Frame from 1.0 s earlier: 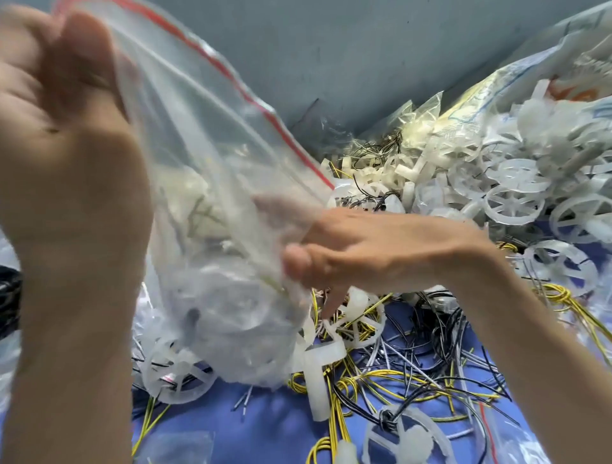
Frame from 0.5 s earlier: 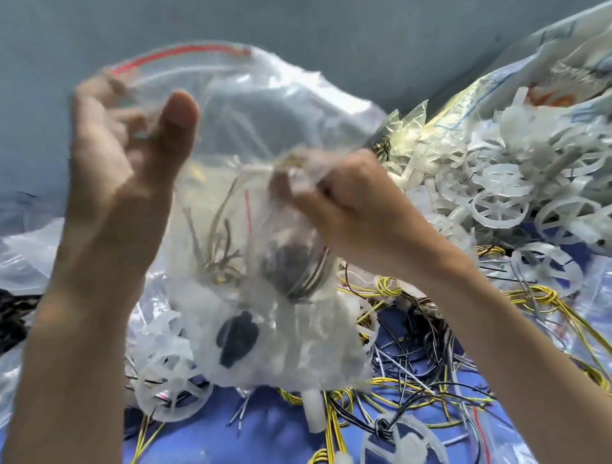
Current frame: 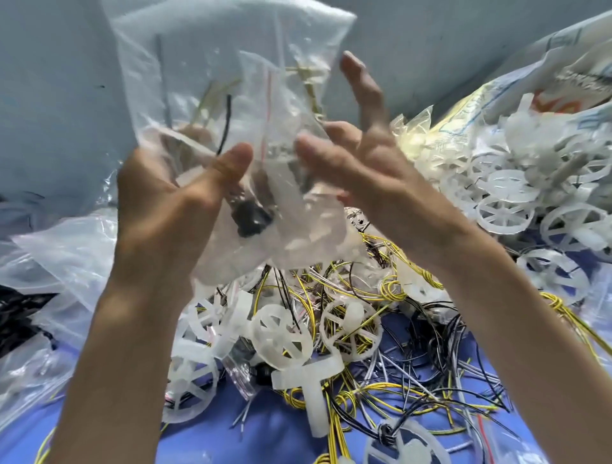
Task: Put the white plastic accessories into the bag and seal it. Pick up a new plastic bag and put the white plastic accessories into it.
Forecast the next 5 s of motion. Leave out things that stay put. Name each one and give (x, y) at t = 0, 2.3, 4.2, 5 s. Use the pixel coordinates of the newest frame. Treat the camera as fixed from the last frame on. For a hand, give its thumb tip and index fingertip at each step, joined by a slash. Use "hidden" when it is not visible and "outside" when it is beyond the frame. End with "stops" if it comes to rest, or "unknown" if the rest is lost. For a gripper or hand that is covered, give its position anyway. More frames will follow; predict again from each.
clear zip bag filled with parts and wires: (244, 148) (528, 181) stops
clear zip bag with red seal line: (76, 258) (105, 260) (298, 243) (211, 233)
left hand: (251, 138)/(234, 150) (199, 245)/(197, 261) (304, 191)/(319, 184) (117, 152)/(104, 131)
right hand: (292, 160)/(328, 69) (428, 221)/(386, 203) (368, 228)/(349, 139) (306, 223)/(313, 218)

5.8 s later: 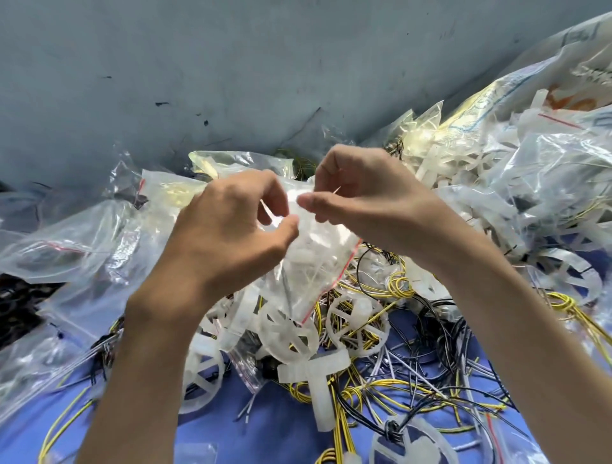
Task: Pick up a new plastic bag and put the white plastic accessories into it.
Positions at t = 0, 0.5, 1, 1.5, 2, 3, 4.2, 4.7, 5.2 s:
clear zip bag with red seal line: (304, 254) (274, 220) (280, 203) (291, 205) (278, 195) (302, 175) (309, 177) (253, 190) (201, 203)
white plastic spoked wheel with stem: (358, 323) (358, 323) (358, 323) (356, 324) (339, 286) (324, 201) (315, 233) (249, 251) (187, 268)
left hand: (303, 214)/(287, 215) (326, 290)/(334, 262) (319, 243)/(312, 223) (306, 234)/(302, 246) (289, 230)/(309, 221) (250, 209)/(292, 158) (269, 207)/(305, 123) unknown
right hand: (294, 199)/(316, 199) (319, 190)/(335, 200) (354, 319)/(356, 294) (339, 316)/(361, 309) (345, 254)/(331, 251) (356, 183)/(336, 168) (309, 196)/(291, 170) (272, 335)/(265, 306) (266, 365)/(244, 282)

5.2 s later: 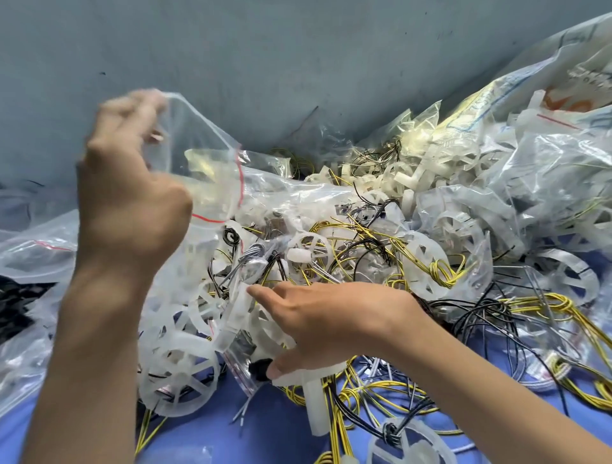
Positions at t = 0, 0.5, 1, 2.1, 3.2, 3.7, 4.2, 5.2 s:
clear zip bag with red seal line: (196, 201) (246, 212) (269, 230) (207, 225) (216, 244) (210, 238) (201, 230) (256, 268)
white plastic spoked wheel with stem: (275, 335) (310, 240) (329, 179) (222, 242) hidden hidden hidden hidden
white plastic wheel with long stem: (312, 385) (312, 385) (312, 385) (312, 385) (306, 243) (317, 199) (313, 395) (313, 395)
black cable bundle: (273, 263) (273, 263) (273, 263) (273, 263) (273, 263) (273, 263) (296, 272) (335, 191)
left hand: (158, 172)/(167, 86) (202, 201)/(248, 131) (224, 208)/(280, 143) (171, 202)/(212, 121) (183, 199)/(220, 181) unknown
right hand: (262, 367)/(240, 282) (306, 279)/(281, 195) (300, 187)/(318, 127) (276, 236)/(239, 211) (307, 222)/(297, 218) (323, 170)/(326, 183) (311, 261)/(315, 252) (366, 164)/(346, 157)

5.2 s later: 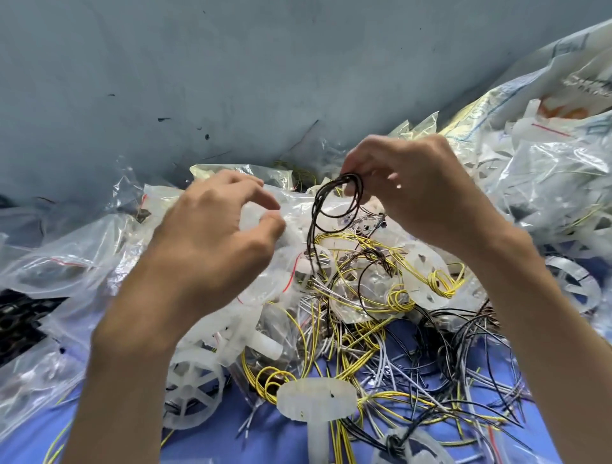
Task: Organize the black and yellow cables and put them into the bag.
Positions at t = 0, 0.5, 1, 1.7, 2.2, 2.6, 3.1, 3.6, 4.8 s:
clear zip bag with red seal line: (258, 282) (253, 294) (234, 299) (234, 289) (217, 292) (247, 304) (259, 289) (228, 259) (308, 230)
black cable bundle: (333, 206) (324, 195) (337, 174) (269, 188) (270, 222) (257, 260) (237, 316) (233, 278) hidden
yellow cable bundle: (438, 277) (438, 277) (438, 277) (438, 277) (438, 277) (438, 277) (438, 277) (438, 277) (391, 222)
left hand: (280, 212)/(288, 208) (308, 227)/(303, 243) (313, 244)/(318, 249) (300, 198)/(288, 188) (234, 233)/(239, 233) (281, 220)/(300, 201) (292, 199)/(304, 175) (230, 175)/(178, 137) (357, 206)/(349, 202)
right hand: (362, 179)/(343, 173) (349, 172)/(337, 165) (388, 126)/(372, 122) (291, 191)/(261, 167) (302, 224)/(293, 231) (268, 249)/(265, 264) (274, 296)/(263, 283) (364, 277)/(352, 257) (376, 188)/(364, 173)

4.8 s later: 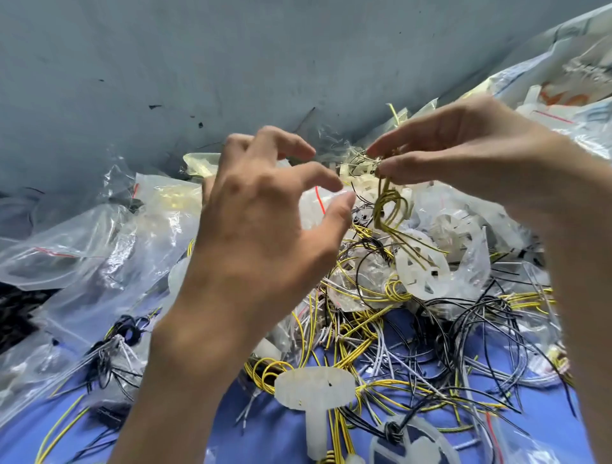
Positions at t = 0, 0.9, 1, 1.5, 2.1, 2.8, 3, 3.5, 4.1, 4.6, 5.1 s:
clear zip bag with red seal line: (306, 215) (266, 303) (266, 303) (263, 299) (263, 311) (253, 292) (257, 285) (261, 291) (273, 308) (284, 293) (219, 280)
black cable bundle: hidden hidden hidden (244, 318) (242, 314) (238, 309) (244, 303) (242, 314) hidden hidden hidden
yellow cable bundle: (392, 206) (335, 184) (335, 184) (322, 154) (364, 180) (313, 172) (299, 163) (300, 170) (323, 185) (333, 179) (375, 130)
left hand: (356, 190)/(348, 187) (342, 202)/(327, 185) (332, 214)/(322, 194) (349, 206)/(329, 195) (339, 247)/(337, 254) (345, 198)/(343, 186) (332, 178)/(326, 186) (357, 177)/(293, 132) (351, 204)/(344, 179) (350, 203)/(366, 178) (396, 181)/(392, 172)
right hand: (376, 172)/(363, 156) (355, 141)/(349, 140) (355, 135)/(350, 140) (356, 120)/(361, 130) (397, 120)/(384, 114) (335, 170)/(331, 189) (325, 151)/(311, 184) (316, 187)/(299, 198) (311, 216)/(301, 210) (334, 221)/(328, 207) (369, 166)/(371, 168)

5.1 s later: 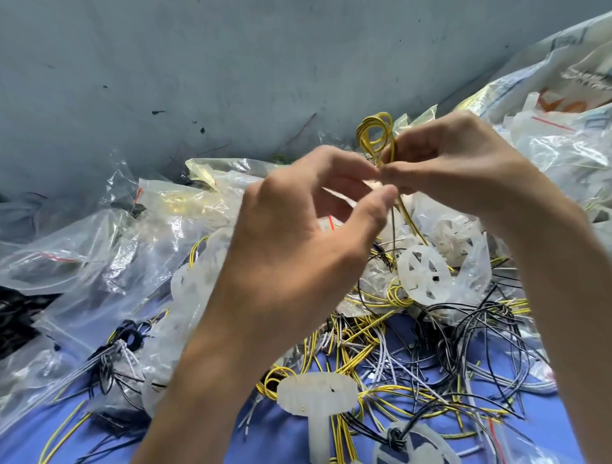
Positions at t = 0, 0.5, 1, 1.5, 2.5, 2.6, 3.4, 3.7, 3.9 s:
clear zip bag with red seal line: (206, 297) (206, 297) (206, 297) (206, 297) (206, 297) (206, 297) (206, 297) (206, 297) (221, 283)
yellow cable bundle: (378, 139) (375, 132) (388, 160) (386, 123) (342, 169) (342, 160) (363, 208) (357, 208) (363, 184)
left hand: (399, 189)/(395, 180) (342, 169)/(371, 190) (331, 189)/(342, 196) (354, 201)/(366, 197) (352, 206)/(363, 204) (355, 198)/(368, 205) (374, 231)/(385, 252) (369, 229)/(382, 241) (353, 225)/(343, 220)
right hand: (371, 173)/(373, 175) (335, 165)/(361, 172) (343, 199)/(348, 195) (393, 160)/(357, 133) (328, 192)/(342, 197) (333, 174)/(349, 175) (369, 185)/(344, 202) (350, 173)/(355, 201) (361, 150)/(364, 178)

